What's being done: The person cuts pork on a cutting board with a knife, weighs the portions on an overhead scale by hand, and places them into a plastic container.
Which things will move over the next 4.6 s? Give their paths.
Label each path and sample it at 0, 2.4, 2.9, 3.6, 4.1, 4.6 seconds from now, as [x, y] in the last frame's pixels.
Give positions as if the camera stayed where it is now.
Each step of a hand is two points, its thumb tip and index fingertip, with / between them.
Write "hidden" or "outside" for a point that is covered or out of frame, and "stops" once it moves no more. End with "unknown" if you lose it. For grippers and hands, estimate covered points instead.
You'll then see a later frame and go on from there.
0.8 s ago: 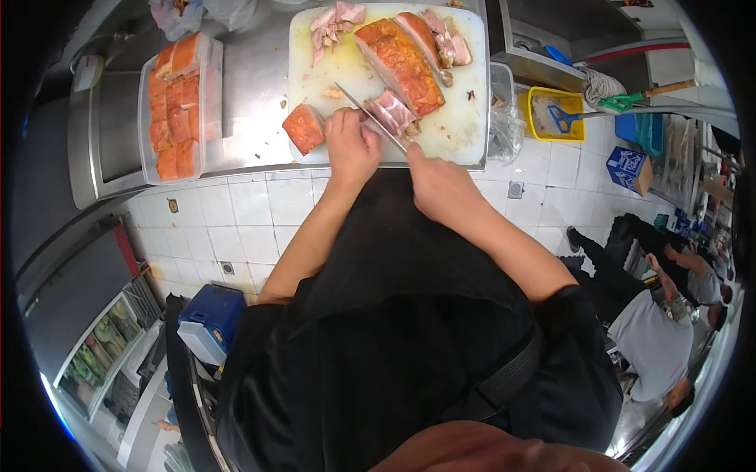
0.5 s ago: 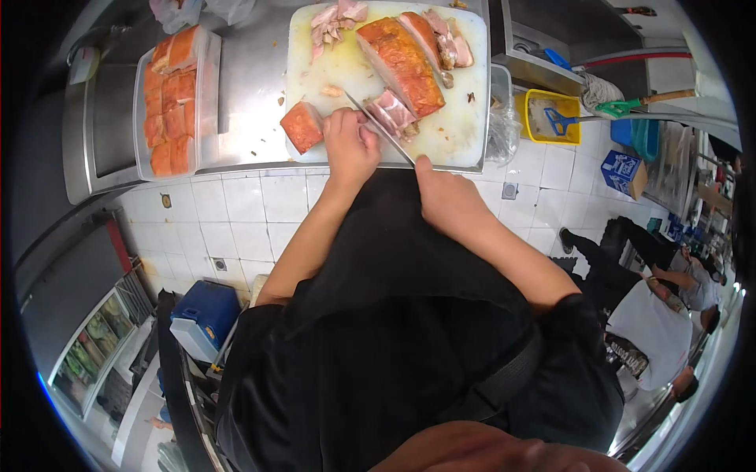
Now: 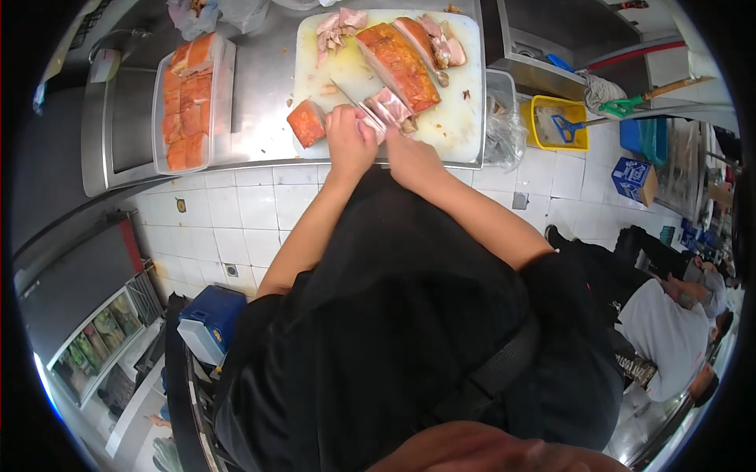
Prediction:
large kitchen knife: [358, 106] hidden hidden [392, 62] [395, 82] [404, 79]
square piece of roast pork: [366, 125] hidden hidden [136, 117] [170, 61] [158, 71]

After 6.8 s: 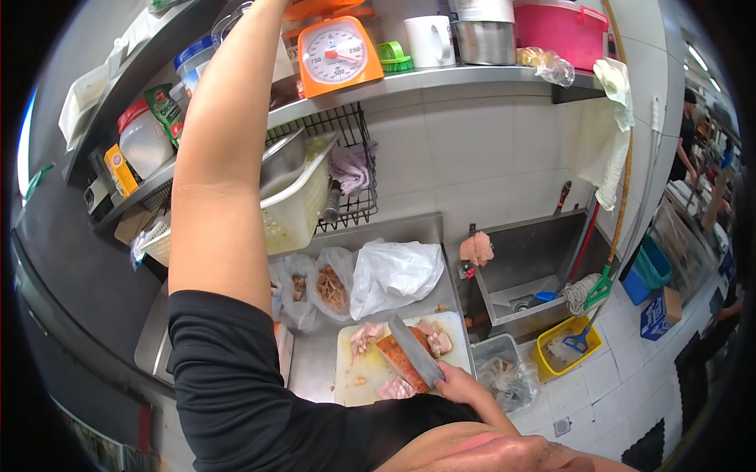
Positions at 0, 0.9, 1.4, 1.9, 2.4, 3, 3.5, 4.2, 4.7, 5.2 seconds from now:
large kitchen knife: hidden [398, 370] [385, 382] [394, 376] [371, 384] [372, 381] [437, 361] [481, 382] [413, 416] [425, 383]
square piece of roast pork: hidden [347, 358] [364, 393] [368, 391] [360, 395] [362, 395] [360, 348] stops
long slab of roast pork: [404, 361] [404, 361] [404, 361] [404, 361] [404, 361] [404, 361] [404, 361] [414, 367] [357, 322] [389, 396]
pink pork slices: [397, 389] [397, 389] [397, 389] [397, 389] [397, 389] [397, 389] [397, 389] [397, 389] [397, 389] [411, 358]

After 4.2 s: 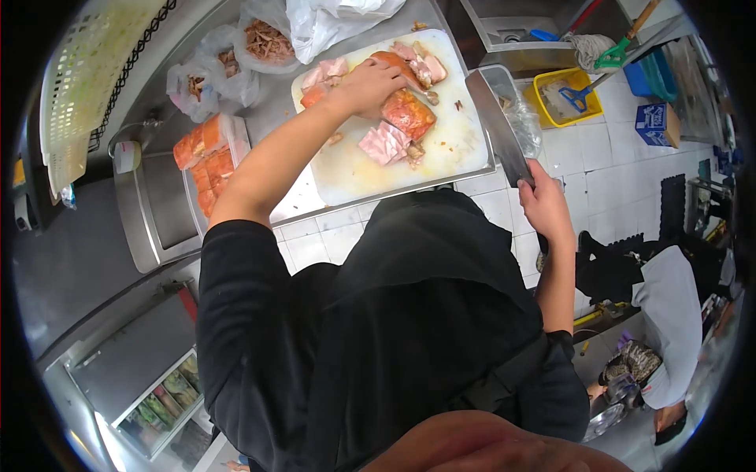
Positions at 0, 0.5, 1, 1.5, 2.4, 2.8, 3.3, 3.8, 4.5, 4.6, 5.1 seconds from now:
large kitchen knife: [499, 127] [415, 178] [420, 127] [408, 128] [362, 158] [358, 160] [342, 151] [368, 165] [362, 144] [384, 111] [430, 70]
long slab of roast pork: [399, 106] [299, 64] [374, 154] [368, 162] [375, 153] [380, 149] [385, 145] [396, 135] stops
pink pork slices: [385, 143] [385, 143] [395, 94] stops
pork chunk with pale cut face: hidden hidden hidden hidden hidden hidden hidden [370, 175] [335, 185] [305, 185] hidden
left hand: [380, 110]/[402, 85] [295, 105]/[262, 64] [375, 181]/[352, 151] [342, 188]/[325, 165] [361, 191]/[349, 165] [369, 189]/[356, 158] [370, 186]/[358, 160] [375, 189]/[363, 164] [330, 186]/[318, 169] [299, 188]/[287, 166] unknown
right hand: [524, 183]/[523, 164] [475, 193]/[461, 180] [462, 155]/[456, 139] [453, 167]/[448, 151] [409, 192]/[407, 178] [408, 200]/[406, 189] [395, 192]/[390, 177] [407, 200]/[408, 191] [415, 189]/[415, 173] [427, 164]/[429, 144] [464, 124]/[472, 111]

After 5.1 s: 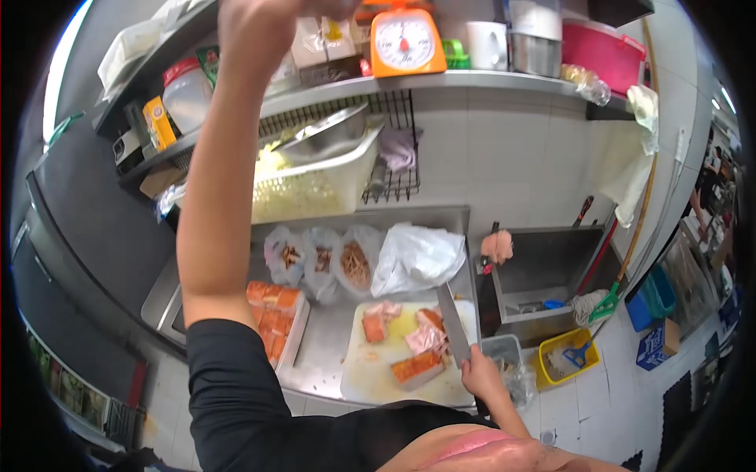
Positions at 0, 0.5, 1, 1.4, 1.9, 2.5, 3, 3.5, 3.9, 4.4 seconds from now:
large kitchen knife: [454, 324] [492, 314] [477, 309] [489, 325] [449, 342] [401, 360] [379, 358] [374, 361] [378, 365] [380, 358]
pork chunk with pale cut face: [368, 173] outside hidden hidden hidden [365, 376] stops
right hand: [464, 361]/[472, 354] [492, 354]/[500, 347] [484, 346]/[491, 338] [490, 360]/[498, 352] unknown

